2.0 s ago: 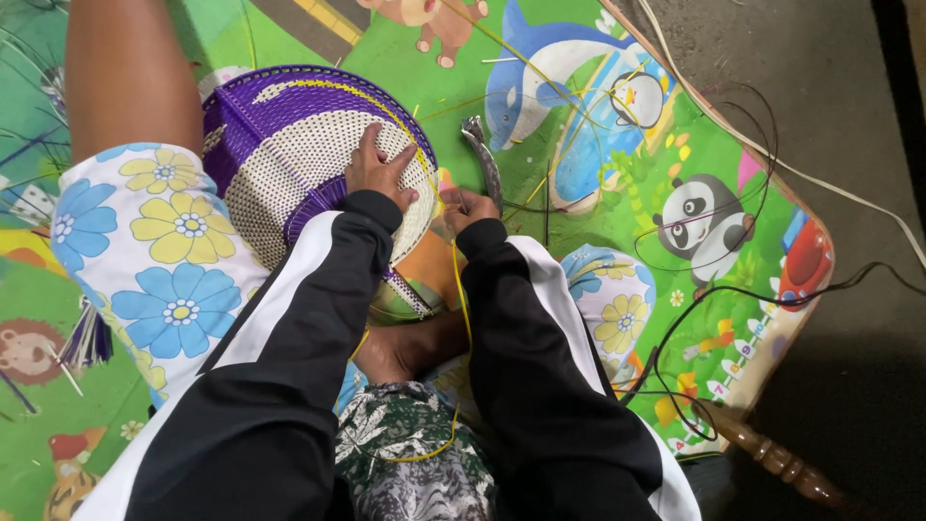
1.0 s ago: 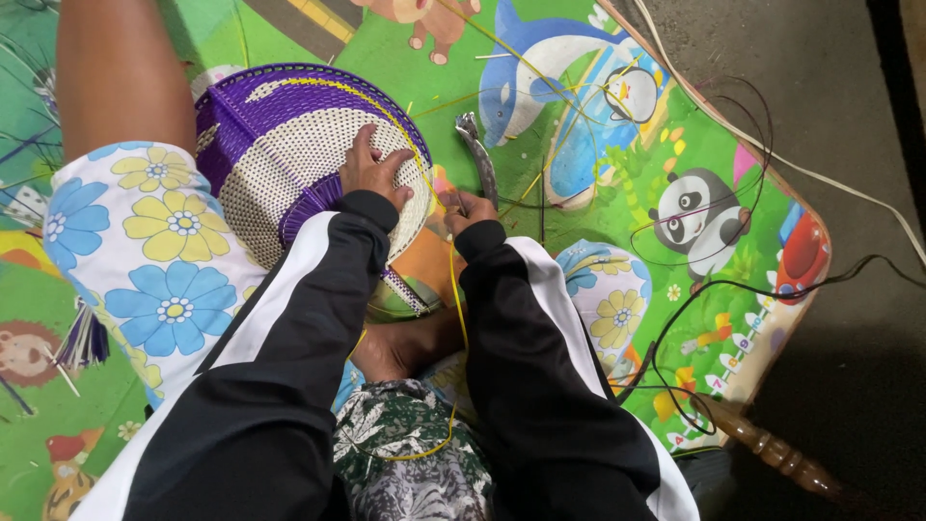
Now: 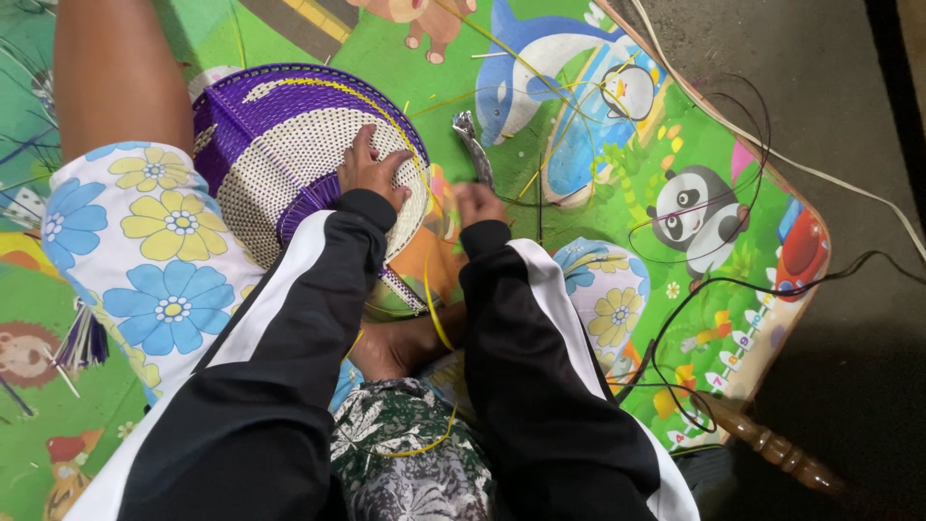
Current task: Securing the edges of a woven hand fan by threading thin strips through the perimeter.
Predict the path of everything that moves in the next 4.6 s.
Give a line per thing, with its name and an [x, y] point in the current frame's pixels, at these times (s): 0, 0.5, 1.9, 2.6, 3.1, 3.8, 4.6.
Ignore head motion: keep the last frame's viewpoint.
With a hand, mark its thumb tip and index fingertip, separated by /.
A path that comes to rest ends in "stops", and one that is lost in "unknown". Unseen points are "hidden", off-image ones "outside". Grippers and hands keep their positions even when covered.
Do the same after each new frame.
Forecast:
long thin yellow strip: [435, 318] [454, 300] [443, 323] [487, 300] [489, 300] [489, 300] [498, 295]
curved knife with wooden handle: [480, 165] [480, 165] [399, 41] [331, 188] [339, 183] [344, 180] [337, 176]
left hand: [409, 188]/[408, 156] [459, 182]/[458, 172] [387, 55]/[394, 54] [389, 187]/[385, 180] [390, 188]/[386, 188] [390, 188]/[386, 194] [399, 186]/[389, 197]
right hand: [456, 192]/[458, 188] [451, 193]/[452, 193] [468, 202]/[484, 184] [447, 205]/[455, 209] [450, 203]/[456, 208] [453, 203]/[456, 206] [471, 184]/[470, 182]

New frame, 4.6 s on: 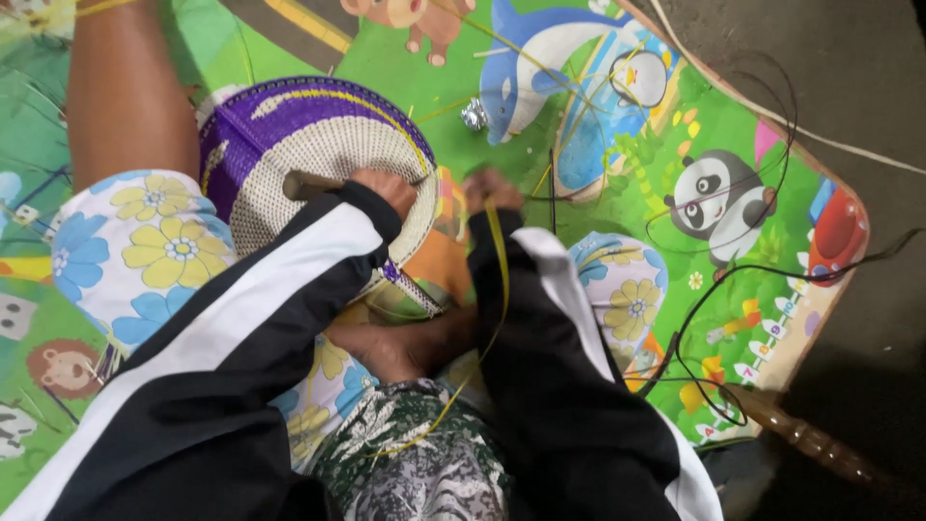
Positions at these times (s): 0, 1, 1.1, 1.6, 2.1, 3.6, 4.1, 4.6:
long thin yellow strip: [505, 297] [586, 309] [586, 312] [435, 228] [244, 122] [237, 144] [213, 129] [235, 120]
curved knife with wooden handle: [321, 187] [476, 189] stops
left hand: [400, 194]/[391, 205] [502, 169]/[495, 164] [501, 172]/[496, 165] unknown
right hand: [471, 187]/[471, 185] [524, 184]/[522, 191] [511, 188]/[511, 193] [615, 173]/[605, 184] [444, 198]/[446, 204] [456, 202]/[460, 211] [430, 284]/[420, 264] [421, 247]/[433, 228]

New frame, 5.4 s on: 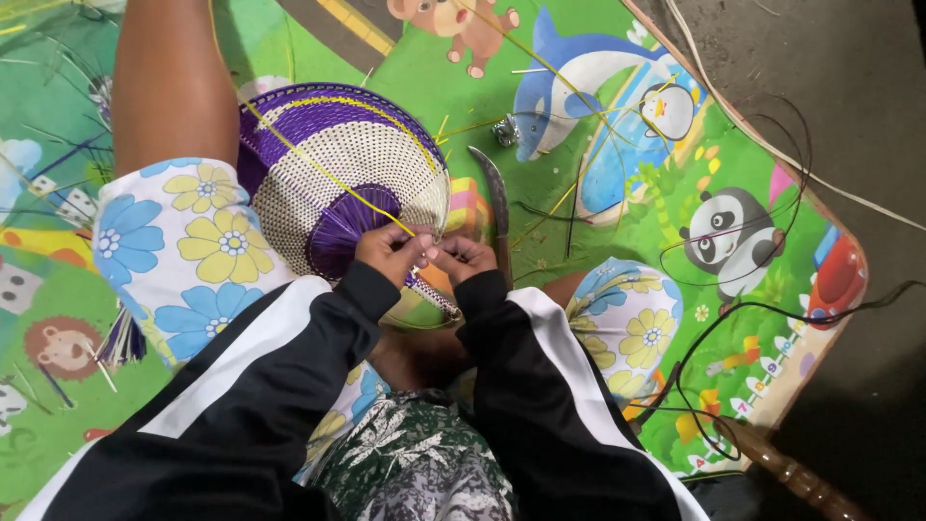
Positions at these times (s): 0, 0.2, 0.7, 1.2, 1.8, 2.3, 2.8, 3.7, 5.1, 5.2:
long thin yellow strip: [304, 156] [307, 151] [346, 111] [341, 121] [338, 136] [297, 168] [276, 170] [265, 155] [326, 122] [327, 122]
curved knife with wooden handle: [501, 217] [501, 217] [498, 214] [548, 202] stops
metal needle: hidden hidden hidden hidden [434, 247] [432, 239] [431, 230] [446, 202] stops
left hand: [430, 239]/[427, 230] [429, 248]/[423, 241] [420, 248]/[416, 226] [430, 221]/[418, 221] [422, 233]/[420, 222] [421, 224]/[419, 219] [412, 212]/[409, 212] [391, 194]/[395, 195] [425, 177]/[421, 175] [424, 177]/[421, 176]
right hand: [425, 247]/[432, 248] [426, 247]/[433, 249] [490, 248]/[513, 237] [495, 223]/[491, 219] [425, 255]/[427, 248] [441, 242]/[432, 246] [438, 242]/[436, 237] [451, 218]/[456, 215] [453, 215]/[454, 195] [452, 215]/[454, 194]

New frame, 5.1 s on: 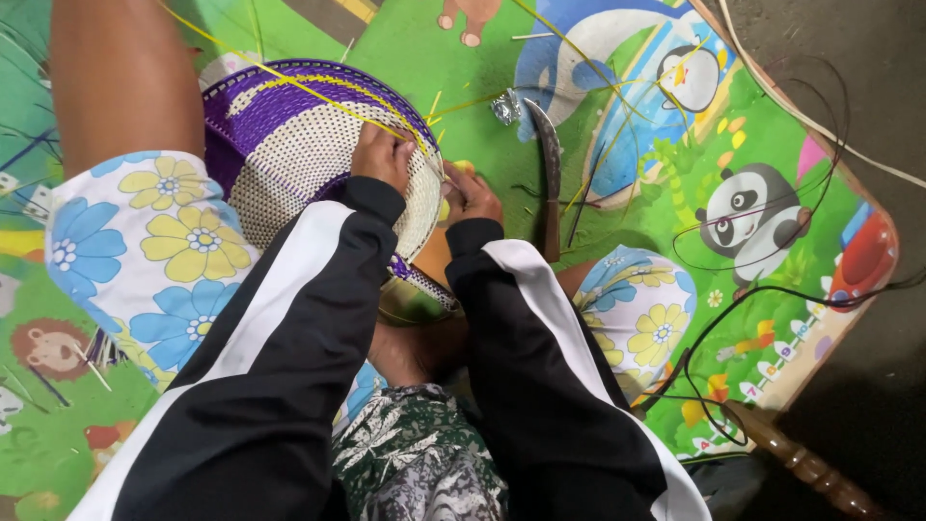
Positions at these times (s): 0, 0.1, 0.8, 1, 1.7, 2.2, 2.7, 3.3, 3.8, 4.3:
long thin yellow strip: [297, 84] [298, 84] [300, 89] [302, 92] [309, 119] [305, 76] [309, 75] [313, 72] [311, 79] [331, 62]
metal needle: [438, 171] [438, 171] [439, 177] [440, 178] [429, 172] [439, 175] [438, 178] [436, 180] [468, 168] [458, 160]
left hand: [413, 145]/[409, 143] [411, 145]/[408, 143] [416, 149]/[407, 145] [415, 150]/[407, 145] [424, 179]/[418, 182] [412, 149]/[403, 147] stops
right hand: [445, 188]/[445, 165] [443, 188]/[445, 165] [443, 190]/[449, 188] [444, 189]/[453, 186] [440, 184]/[433, 191] [443, 198]/[446, 184] [441, 199]/[444, 185] [444, 202]/[446, 188] [460, 193]/[462, 181] [432, 164]/[445, 175]

